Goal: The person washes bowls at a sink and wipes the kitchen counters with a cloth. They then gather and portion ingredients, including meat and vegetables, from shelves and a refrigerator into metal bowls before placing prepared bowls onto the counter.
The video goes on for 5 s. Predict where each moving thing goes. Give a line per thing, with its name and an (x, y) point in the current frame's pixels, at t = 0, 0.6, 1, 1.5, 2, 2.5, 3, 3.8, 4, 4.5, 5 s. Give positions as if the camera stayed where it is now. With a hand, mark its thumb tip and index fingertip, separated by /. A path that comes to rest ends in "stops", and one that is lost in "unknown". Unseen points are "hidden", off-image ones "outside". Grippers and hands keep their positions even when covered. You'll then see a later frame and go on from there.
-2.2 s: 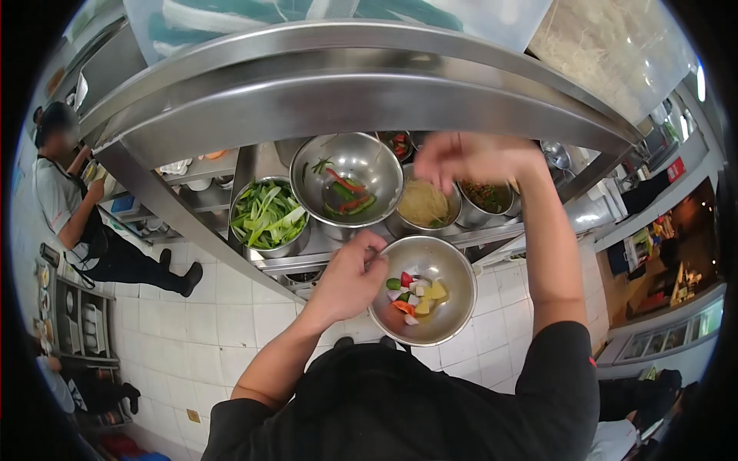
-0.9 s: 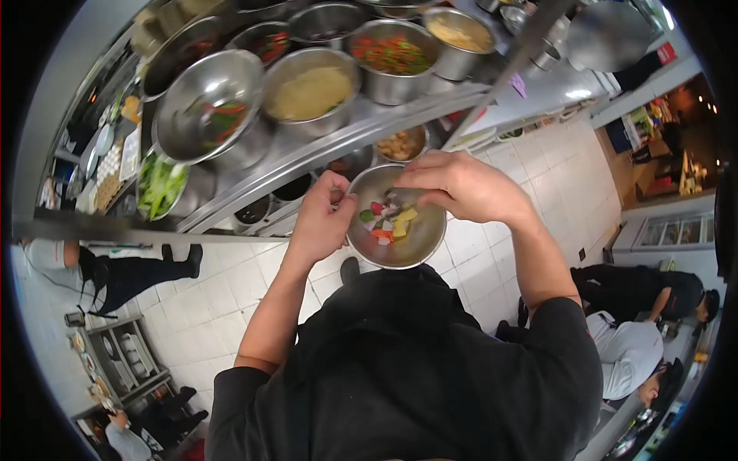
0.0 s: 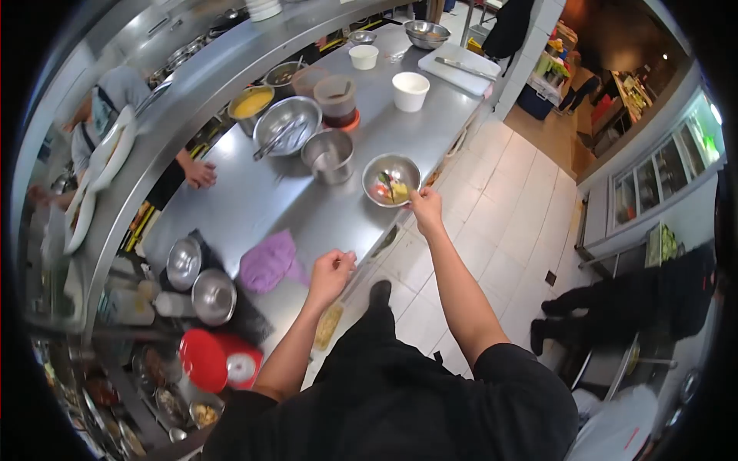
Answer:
steel bowl of chopped vegetables: (391, 181) (422, 128) (408, 134) (376, 110) stops
purple cloth: (271, 262) (271, 262) (271, 262) (274, 243) (261, 200) (374, 194) (290, 209) (315, 212) stops
straight-sided steel pot: (329, 156) (329, 156) (329, 156) (329, 156) (329, 156) (305, 185) (275, 260) stops
small steel bowl: (213, 296) (213, 296) (213, 296) (213, 296) (213, 296) (213, 296) (213, 296) (214, 296) (221, 332) (259, 438) outside
pinch of dark vegetable strips: (390, 186) (421, 131) (409, 137) (378, 113) stops
left hand: (351, 252)/(352, 259) (310, 4)/(306, 3) (332, 136)/(326, 148) (274, 230)/(272, 239) (272, 260)/(276, 262) (290, 201)/(290, 207) (240, 287)/(243, 297) (204, 297)/(198, 293) (205, 321)/(196, 311) (232, 436)/(215, 419) outside
right hand: (410, 192)/(412, 197) (431, 115)/(436, 116) (419, 117)/(422, 117) (317, 226)/(300, 227) (252, 217)/(249, 211) (372, 202)/(361, 186) (291, 220)/(279, 223) (171, 412)/(164, 413) unknown

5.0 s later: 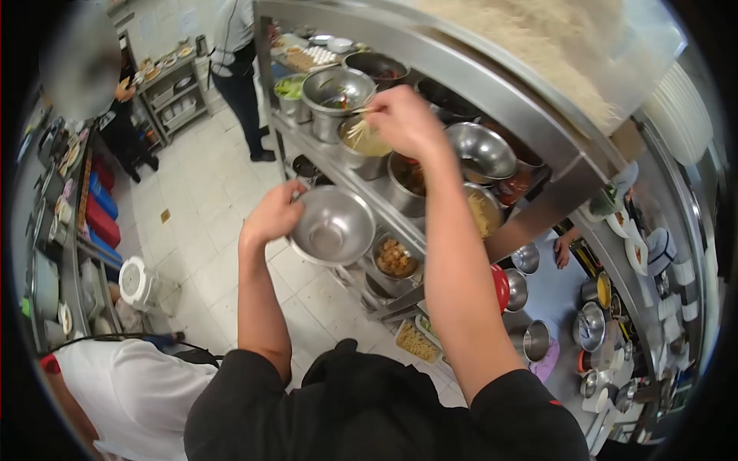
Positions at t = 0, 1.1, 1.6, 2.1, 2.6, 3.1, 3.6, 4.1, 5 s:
small steel bowl: (331, 226) (580, 377) (580, 377) (580, 377) (580, 377) (580, 377) (595, 370) (586, 330) (557, 294)
large white plate: hidden hidden hidden (648, 322) (560, 403) (553, 360) stops
large white plate: hidden (689, 97) hidden hidden hidden hidden (593, 407) (580, 328) (551, 302)
pinch of pale shredded ginger: (362, 128) (576, 379) (576, 379) (576, 379) (576, 379) (576, 379) (592, 374) (582, 339) (556, 300)
right hand: (373, 121)/(372, 117) (556, 394)/(549, 394) unknown

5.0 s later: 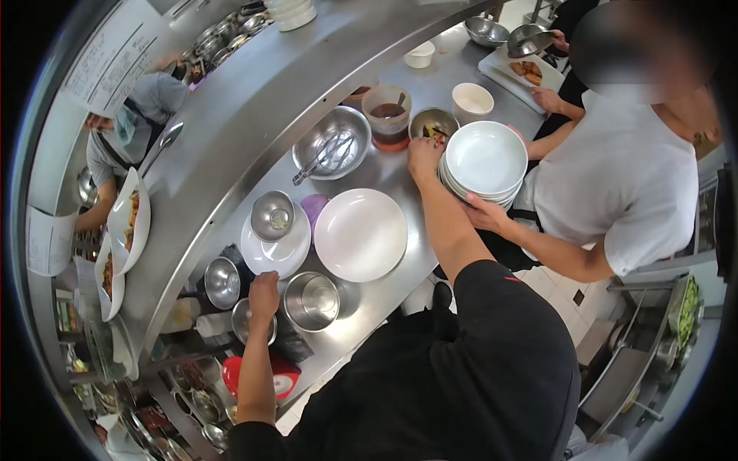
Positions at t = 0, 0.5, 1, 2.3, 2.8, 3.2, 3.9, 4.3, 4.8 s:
steel bowl of chopped vegetables: (434, 128) (392, 182) (359, 213) stops
straight-sided steel pot: (311, 301) (324, 304) (328, 310) (350, 318) stops
pinch of dark vegetable strips: (434, 133) (398, 181) (363, 218) stops
left hand: (277, 284)/(278, 277) (306, 314)/(298, 311) (309, 325)/(312, 329) (387, 380)/(383, 373) unknown
right hand: (420, 144)/(424, 139) (397, 211)/(394, 203) (372, 261)/(368, 250) (478, 364)/(476, 361) (441, 398)/(438, 397) (430, 390)/(427, 388) (425, 395)/(424, 392) (427, 380)/(425, 377) (473, 334)/(474, 327)

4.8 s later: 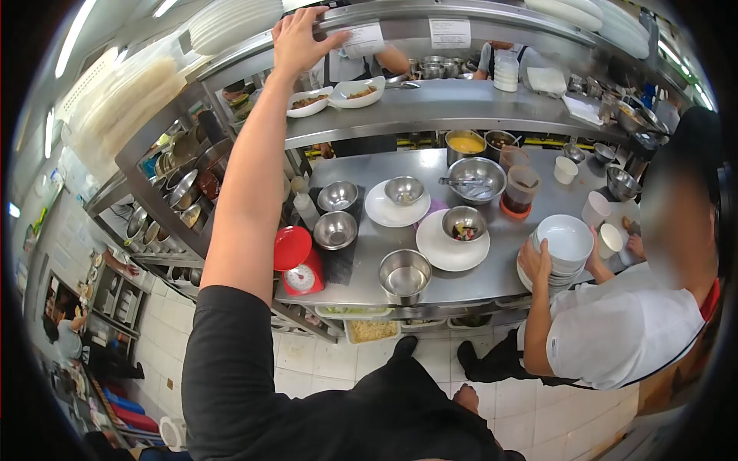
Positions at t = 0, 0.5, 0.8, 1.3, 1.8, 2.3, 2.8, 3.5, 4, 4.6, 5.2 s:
straight-sided steel pot: (405, 274) (405, 274) (405, 274) (405, 274) (405, 278) (473, 407) (624, 446) (678, 385) (683, 320) (653, 338) hidden
left hand: (349, 35)/(326, 8) (398, 199)/(399, 196) (464, 212)/(461, 212) (431, 258)/(448, 254) (425, 267)/(426, 267) (474, 390)/(476, 384) (623, 432)/(624, 427) (679, 377)/(681, 374) (683, 323)/(680, 312) (655, 340)/(648, 347) (646, 304)/(641, 307)
right hand: (456, 391)/(460, 389) (465, 386)/(468, 386) (479, 396)/(481, 398) (502, 394)/(503, 396) (500, 391)/(501, 392) (489, 453)/(486, 454) outside unknown

